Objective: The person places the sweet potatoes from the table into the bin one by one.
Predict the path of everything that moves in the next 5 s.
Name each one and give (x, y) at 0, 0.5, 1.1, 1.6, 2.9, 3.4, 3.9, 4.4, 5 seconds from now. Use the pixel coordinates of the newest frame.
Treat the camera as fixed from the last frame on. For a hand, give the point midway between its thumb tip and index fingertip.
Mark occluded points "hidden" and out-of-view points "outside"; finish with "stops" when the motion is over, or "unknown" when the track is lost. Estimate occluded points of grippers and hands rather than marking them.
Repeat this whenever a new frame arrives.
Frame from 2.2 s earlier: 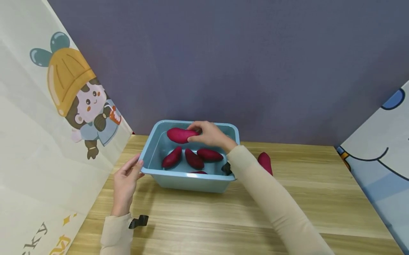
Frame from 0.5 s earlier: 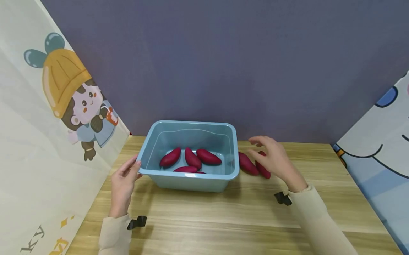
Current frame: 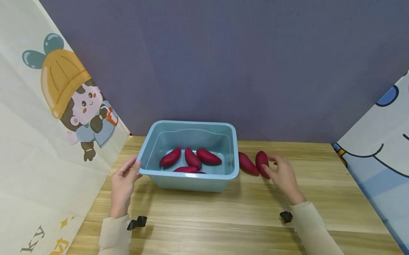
purple-red sweet potato: (263, 164) (262, 164) (264, 164) (266, 158) (201, 115) (186, 128) (189, 146) (181, 157) (181, 157)
right hand: (268, 161) (270, 167) (271, 168) (273, 162) (208, 117) (191, 129) (193, 134) (201, 122) (243, 140)

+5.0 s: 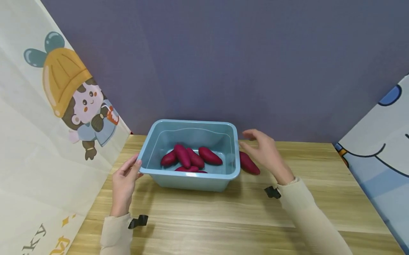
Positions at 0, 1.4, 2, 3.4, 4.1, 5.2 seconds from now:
purple-red sweet potato: (249, 163) (248, 162) (249, 163) (223, 110) (188, 123) (200, 150)
right hand: (244, 139) (255, 167) (255, 166) (229, 112) (193, 124) (197, 122)

